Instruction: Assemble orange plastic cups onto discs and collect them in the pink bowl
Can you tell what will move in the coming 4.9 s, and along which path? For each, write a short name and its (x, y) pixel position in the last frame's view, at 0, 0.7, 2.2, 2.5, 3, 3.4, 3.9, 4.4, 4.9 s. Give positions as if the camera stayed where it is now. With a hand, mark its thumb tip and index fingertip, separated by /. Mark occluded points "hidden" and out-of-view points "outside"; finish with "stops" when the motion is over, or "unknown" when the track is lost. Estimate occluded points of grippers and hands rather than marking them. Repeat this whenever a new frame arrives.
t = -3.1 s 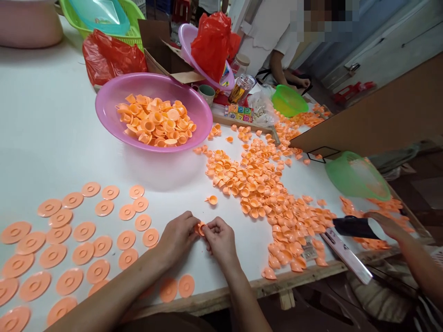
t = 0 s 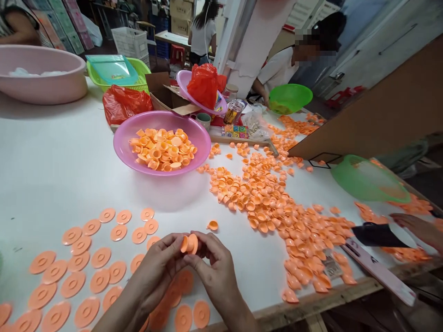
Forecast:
orange plastic cup: (213, 225) (213, 225) (205, 225) (202, 227) (197, 222) (197, 232) (196, 249) (194, 249) hidden
orange plastic disc: (147, 215) (147, 215) (190, 223) (196, 227) (196, 223) (196, 223) (195, 241) (194, 241) hidden
left hand: (184, 233)/(192, 238) (189, 249)/(189, 234) (182, 219)/(184, 225) (189, 228)/(191, 231) (192, 224)/(194, 227) (192, 224)/(194, 229) (199, 252)/(201, 240) (196, 252)/(201, 240) (176, 160)/(172, 152)
right hand: (187, 253)/(189, 234) (191, 254)/(189, 233) (209, 223)/(209, 225) (203, 224)/(203, 226) (200, 224)/(200, 228) (198, 224)/(198, 228) (204, 244)/(202, 246) (202, 246)/(197, 243) (247, 209)/(243, 209)

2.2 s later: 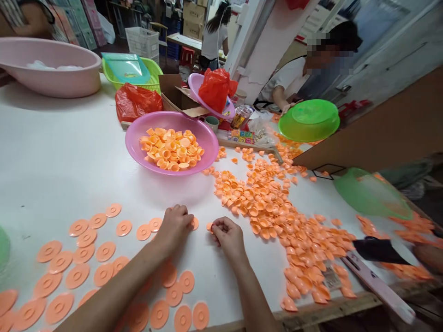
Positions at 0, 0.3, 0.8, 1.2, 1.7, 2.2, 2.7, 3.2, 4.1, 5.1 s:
orange plastic cup: (210, 227) (206, 229) (203, 224) (203, 232) (202, 246) (199, 248) hidden hidden hidden hidden
orange plastic disc: (194, 223) (200, 227) (200, 224) (200, 224) (201, 243) (201, 241) hidden hidden hidden hidden
orange plastic disc: hidden hidden (175, 218) (175, 218) (175, 218) (175, 218) (175, 218) (201, 236) (201, 230) hidden
orange plastic cup: hidden hidden hidden hidden hidden hidden (250, 216) (212, 223) (205, 229) hidden
orange plastic disc: (156, 224) (156, 224) (156, 224) (156, 224) (156, 224) (156, 224) (156, 224) (156, 224) (156, 224) (198, 231)
left hand: (187, 219)/(188, 225) (193, 228)/(194, 232) (196, 225)/(198, 228) (196, 225)/(198, 230) (205, 252)/(207, 241) (202, 252)/(206, 241) (186, 161)/(183, 153) (194, 235)/(199, 236) (199, 227)/(201, 235) (194, 231)/(200, 232)
right hand: (213, 225)/(213, 226) (206, 226)/(207, 228) (204, 225)/(204, 229) (202, 225)/(202, 229) (209, 245)/(207, 247) (207, 247)/(203, 243) (251, 214)/(247, 214) (216, 226)/(211, 229) (205, 237)/(197, 240) (235, 204)/(230, 203)

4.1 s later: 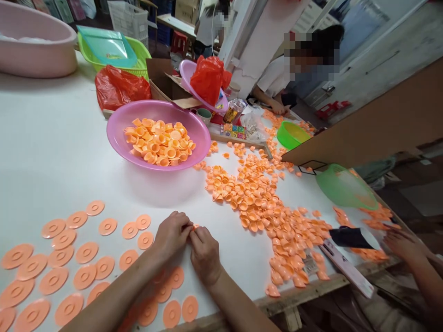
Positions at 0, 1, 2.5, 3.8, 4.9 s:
orange plastic disc: (143, 221) (188, 228) (186, 222) hidden hidden
orange plastic cup: hidden (220, 199) (188, 224) hidden hidden
orange plastic disc: (129, 230) (129, 230) (129, 230) (181, 220) hidden
left hand: (189, 224)/(191, 231) (185, 228)/(191, 229) (178, 217)/(180, 220) (177, 221)/(179, 223) (158, 148)/(156, 140)
right hand: (195, 234)/(188, 237) (226, 200)/(222, 199) (201, 215)/(202, 220) (189, 217)/(190, 219) (225, 188)/(222, 187)

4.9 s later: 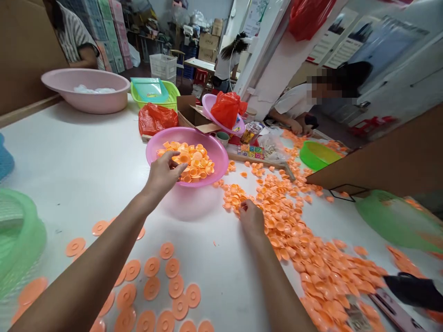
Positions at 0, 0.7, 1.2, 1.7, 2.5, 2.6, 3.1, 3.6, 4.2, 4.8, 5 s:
orange plastic cup: (244, 206) (209, 234) (203, 237) hidden hidden hidden hidden hidden hidden hidden hidden
orange plastic disc: hidden hidden hidden hidden (175, 243) (190, 237) (197, 238) (197, 232) hidden hidden hidden
orange plastic cup: hidden (238, 233) (238, 233) (238, 233) (206, 240) (204, 239) (199, 239) hidden hidden hidden hidden
orange plastic cup: hidden (234, 222) (234, 222) (234, 222) (234, 222) (234, 222) (234, 222) (234, 222) (231, 232) (200, 247) (198, 246)
left hand: (184, 167)/(183, 159) (199, 235)/(202, 239) (201, 236)/(204, 235) (199, 236)/(200, 240) (170, 246)/(178, 243) (186, 241)/(193, 236) (196, 240)/(197, 241) (195, 233)/(193, 240) (179, 208)/(183, 203) (196, 248)/(197, 248) (195, 249)/(197, 248)
right hand: (242, 206)/(239, 205) (209, 229)/(210, 232) (207, 235)/(206, 238) (205, 234)/(203, 238) (210, 237)/(210, 240) (206, 236)/(207, 239) (203, 238)/(202, 241) (201, 235)/(200, 240) (232, 229)/(229, 228) (204, 244)/(204, 248) (202, 243)/(201, 248)

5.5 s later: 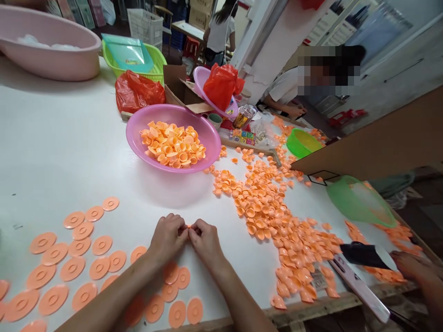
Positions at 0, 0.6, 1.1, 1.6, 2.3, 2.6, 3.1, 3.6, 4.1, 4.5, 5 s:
orange plastic disc: hidden (138, 257) (184, 230) (181, 230) (188, 219) hidden hidden hidden hidden hidden hidden
orange plastic cup: hidden (221, 206) (214, 230) (185, 229) (190, 219) hidden hidden hidden hidden hidden hidden
orange plastic disc: hidden hidden hidden hidden hidden (140, 286) (177, 236) (181, 233) (184, 227) (193, 213) hidden
orange plastic cup: hidden hidden hidden hidden hidden (228, 193) (203, 227) (186, 232) (190, 220) (194, 210) hidden
orange plastic cup: hidden hidden hidden hidden hidden hidden hidden hidden hidden (221, 192) (193, 229)
left hand: (185, 231)/(183, 237) (148, 226)/(153, 221) (182, 232)/(186, 226) (183, 233)/(185, 229) (181, 210)/(180, 215) (179, 183)/(179, 183) (173, 233)/(175, 236) (180, 233)/(179, 239) (183, 230)/(179, 237) (187, 205)/(186, 211) (155, 238)/(164, 231)
right hand: (191, 229)/(190, 235) (220, 200)/(223, 209) (216, 226)/(223, 228) (188, 227)/(189, 231) (209, 202)/(206, 207) (228, 194)/(228, 191) (204, 224)/(207, 226) (191, 231)/(190, 235) (191, 228)/(186, 233) (217, 195)/(217, 192) (197, 226)/(196, 224)

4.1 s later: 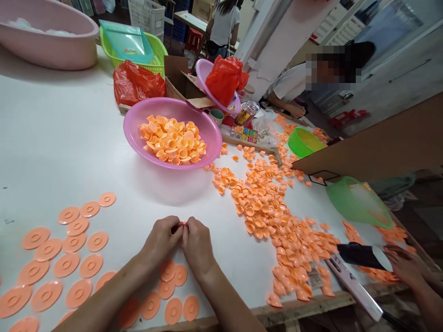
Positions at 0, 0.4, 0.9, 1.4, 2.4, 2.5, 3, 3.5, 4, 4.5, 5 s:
orange plastic disc: (183, 224) (192, 210) hidden hidden hidden hidden hidden hidden hidden hidden hidden
orange plastic cup: (188, 217) (192, 207) hidden hidden hidden hidden hidden hidden hidden hidden hidden
orange plastic cup: hidden (221, 190) (192, 225) (166, 234) hidden hidden hidden hidden hidden hidden hidden
orange plastic disc: (167, 270) (167, 270) (167, 270) (167, 270) (167, 270) (167, 271) (177, 228) (175, 228) (175, 224) (176, 227) (179, 227)
orange plastic cup: hidden hidden hidden hidden (221, 204) (214, 218) (191, 229) (176, 229) stops
left hand: (181, 226)/(177, 234) (185, 201)/(185, 208) (153, 234)/(163, 228) (165, 230)/(168, 230) (169, 251)/(182, 247) (161, 268)/(173, 267) (174, 232)/(178, 227) (175, 230)/(176, 229) (174, 226)/(178, 228) (174, 225)/(170, 235) (178, 223)/(172, 233)
right hand: (189, 225)/(185, 230) (216, 192)/(217, 189) (196, 223)/(194, 221) (175, 228)/(174, 231) (215, 203)/(217, 201) (216, 213)/(213, 212) (191, 224)/(190, 221) (179, 226)/(176, 228) (180, 225)/(179, 230) (183, 224)/(182, 228) (209, 153)/(211, 149)

